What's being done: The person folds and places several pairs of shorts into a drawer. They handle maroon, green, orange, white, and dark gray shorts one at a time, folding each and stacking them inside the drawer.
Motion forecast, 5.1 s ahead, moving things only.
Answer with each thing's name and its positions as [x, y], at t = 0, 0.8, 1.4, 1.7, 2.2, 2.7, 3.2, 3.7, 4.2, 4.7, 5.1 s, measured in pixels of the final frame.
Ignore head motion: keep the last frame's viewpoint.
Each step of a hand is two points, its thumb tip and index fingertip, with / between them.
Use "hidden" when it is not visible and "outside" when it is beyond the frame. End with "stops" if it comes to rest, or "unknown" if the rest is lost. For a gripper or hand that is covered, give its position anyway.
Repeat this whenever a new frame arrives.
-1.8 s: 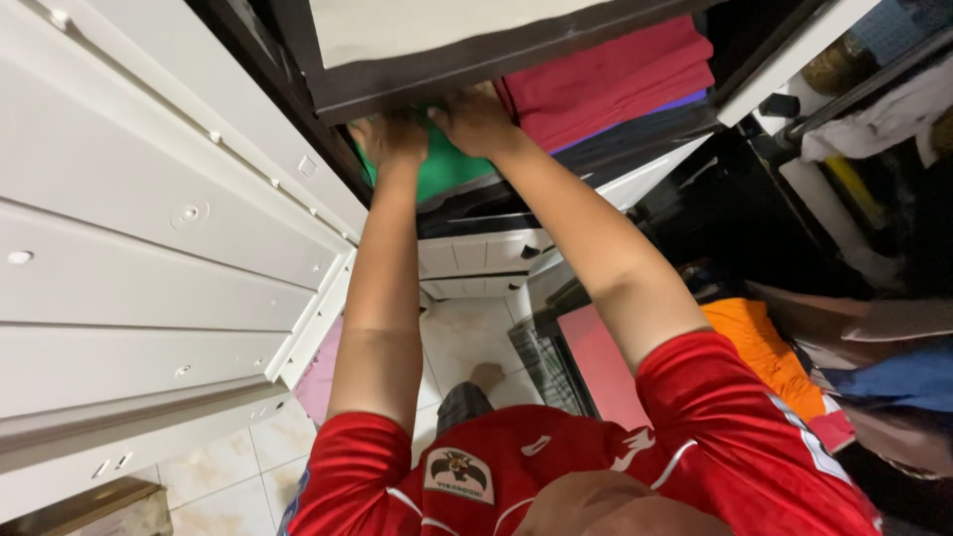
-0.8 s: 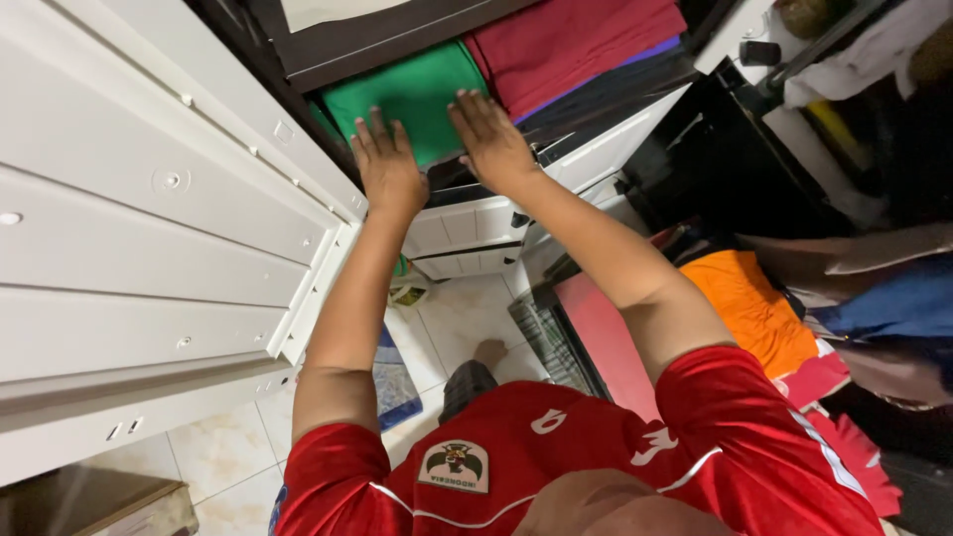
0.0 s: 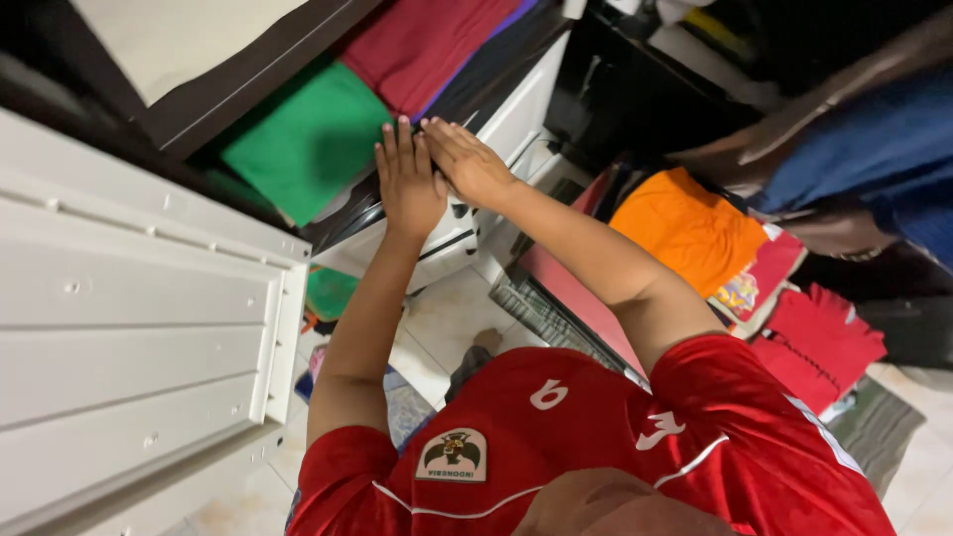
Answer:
orange folded shorts: [685, 229] [685, 229] [685, 229] [685, 229] [685, 229] [685, 229] [685, 229] [688, 227] [685, 223] [711, 223] [698, 228]
left hand: [437, 176]/[421, 134] [608, 194]/[622, 143] [661, 222]/[658, 222] [677, 267]/[712, 204] [672, 237]/[671, 232] [666, 233]/[661, 234] [664, 226]/[647, 195] [635, 230]/[624, 198] [623, 226]/[615, 222] [667, 197]/[657, 206] [675, 209]/[636, 211]
right hand: [429, 172]/[422, 136] [611, 206]/[647, 143] [713, 234]/[715, 238] [712, 270]/[767, 220] [740, 260]/[744, 266] [726, 278]/[746, 281] [705, 277]/[742, 281] [702, 275]/[710, 282] [699, 270]/[702, 283] [746, 265]/[738, 267] [726, 249]/[735, 252]

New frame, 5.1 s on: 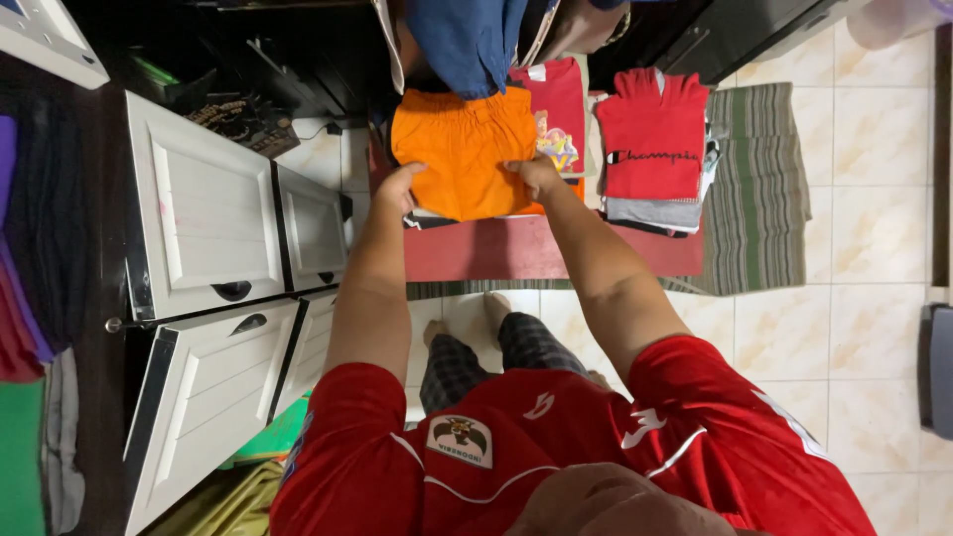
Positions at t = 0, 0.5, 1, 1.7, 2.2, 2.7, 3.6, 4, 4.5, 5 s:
orange folded shorts: [465, 152] [464, 151] [429, 152] [327, 147] [318, 113] [305, 134] [219, 190] [194, 217] [178, 249] [141, 306]
left hand: [432, 152]/[410, 173] [435, 172]/[424, 154] [392, 182]/[382, 156] [271, 200]/[254, 174] [221, 165]/[210, 141] [212, 192]/[189, 159] [136, 294]/[98, 253] [119, 327]/[71, 289] [101, 369]/[46, 335] [73, 438]/[13, 414]
right hand: [495, 161]/[510, 150] [492, 161]/[501, 149] [458, 171]/[454, 152] [366, 154]/[344, 125] [347, 89]/[349, 72] [339, 134]/[316, 99] [248, 194]/[199, 159] [219, 217]/[164, 184] [195, 246]/[136, 221] [133, 316]/[65, 299]

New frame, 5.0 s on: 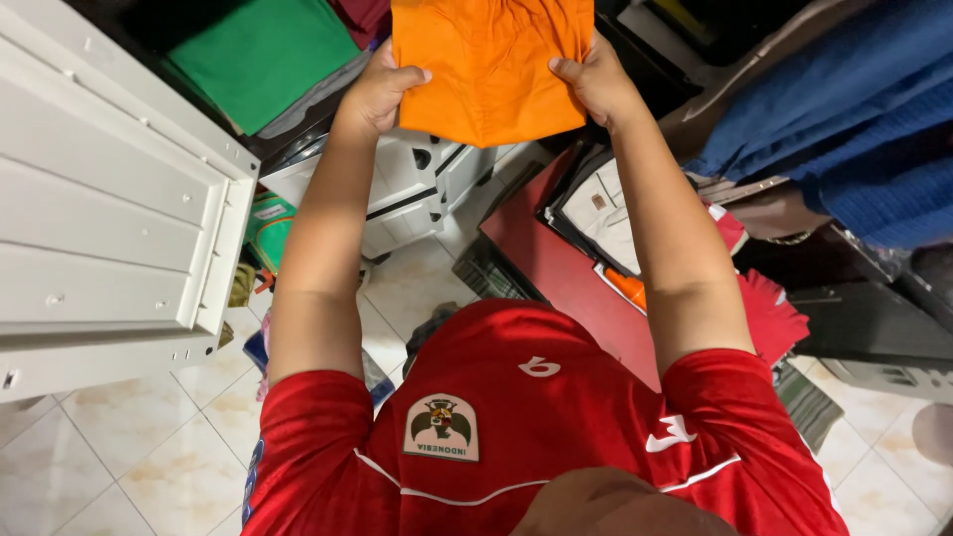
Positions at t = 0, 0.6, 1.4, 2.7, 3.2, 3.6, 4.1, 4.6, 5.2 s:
orange folded shorts: [491, 67] [437, 72] [321, 37] [264, 17] [256, 25] [262, 28] [267, 41] stops
left hand: [428, 77]/[428, 36] [374, 92]/[363, 47] [268, 68]/[248, 24] [192, 18]/[177, 5] [244, 71]/[167, 14] [218, 56]/[195, 43] [238, 32]/[232, 43] [239, 44]/[205, 47] outside/[241, 20]
right hand: [549, 55]/[551, 15] [496, 53]/[492, 10] [373, 2]/outside outside outside outside [257, 33]/outside [275, 38]/outside [247, 2]/[260, 6]

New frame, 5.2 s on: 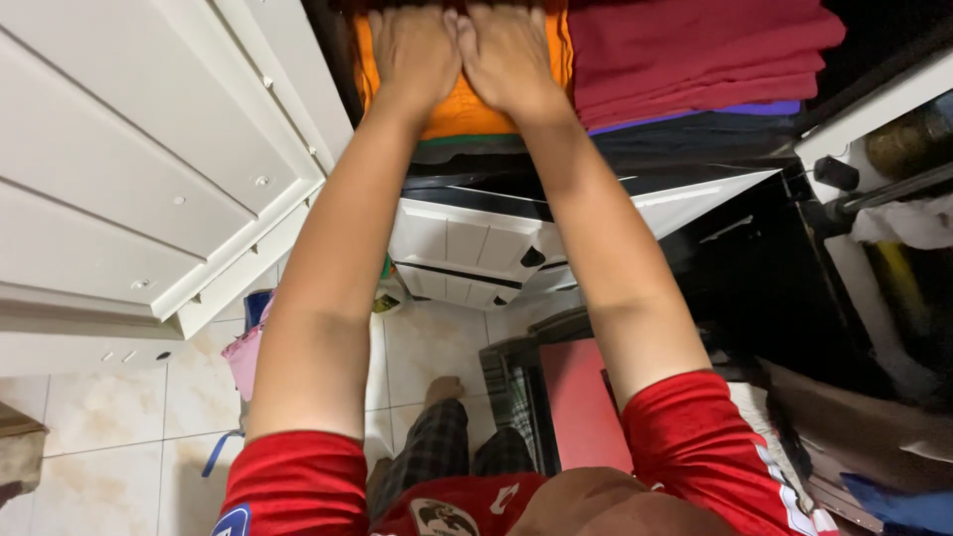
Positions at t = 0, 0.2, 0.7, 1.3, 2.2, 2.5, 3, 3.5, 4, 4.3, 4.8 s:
left hand: [451, 11]/[442, 32] [442, 14]/[407, 25] [429, 27]/[397, 10] [428, 31]/[378, 14] [424, 27]/[387, 20] [455, 97]/[426, 63] [611, 72]/[573, 28] [581, 23]/[561, 44] [596, 39]/[580, 65] [630, 34]/[591, 44] [642, 36]/[596, 50]
right hand: [460, 19]/[469, 30] [464, 8]/[494, 25] unknown

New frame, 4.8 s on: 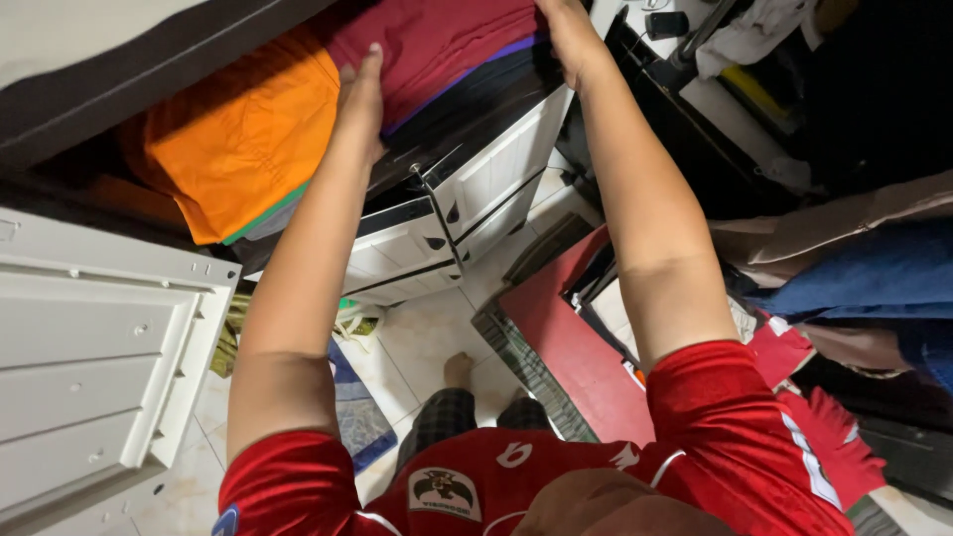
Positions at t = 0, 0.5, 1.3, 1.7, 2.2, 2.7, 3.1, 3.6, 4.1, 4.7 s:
off-white folded shorts: [616, 313] [616, 313] [616, 313] [616, 313] [616, 313] [616, 313] [616, 313] [616, 313] [695, 304] [697, 301]
left hand: [371, 42]/[359, 60] [372, 39]/[354, 63] [353, 45]/[377, 54] [411, 104]/[346, 71] [563, 201]/[564, 149] [646, 279]/[661, 239] [669, 303]/[687, 269] [638, 310]/[647, 285] [637, 301]/[637, 266] [623, 275]/[622, 271]
right hand: outside outside [489, 60]/outside [484, 100]/[495, 1] [565, 200]/[603, 133] [696, 308]/[746, 267] [726, 357]/[778, 332] [679, 357]/[712, 350] [678, 352]/[696, 361] [696, 343]/[702, 348]

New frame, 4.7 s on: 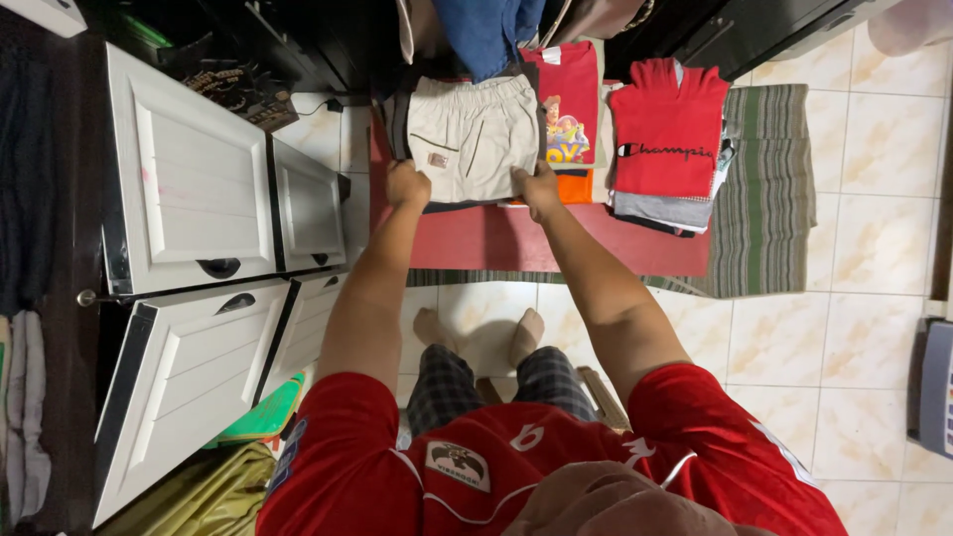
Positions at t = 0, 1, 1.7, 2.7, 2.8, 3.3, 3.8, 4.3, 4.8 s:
off-white folded shorts: [472, 138] [475, 138] [436, 187] [330, 223] [318, 225] [278, 233] [252, 240] [247, 238] [196, 238]
left hand: [417, 171]/[416, 167] [447, 158]/[434, 149] [405, 200]/[397, 185] [299, 213]/[291, 188] [285, 215]/[278, 191] [242, 212]/[232, 179] [199, 203]/[189, 169] [191, 197]/[182, 164] [144, 198]/[127, 168]
right hand: [512, 165]/[523, 161] [520, 146]/[520, 137] [496, 177]/[490, 163] [421, 182]/[407, 163] [411, 180]/[397, 162] [384, 161]/[365, 141] [361, 140]/[340, 122] [358, 131]/[335, 114] [306, 114]/[289, 106]

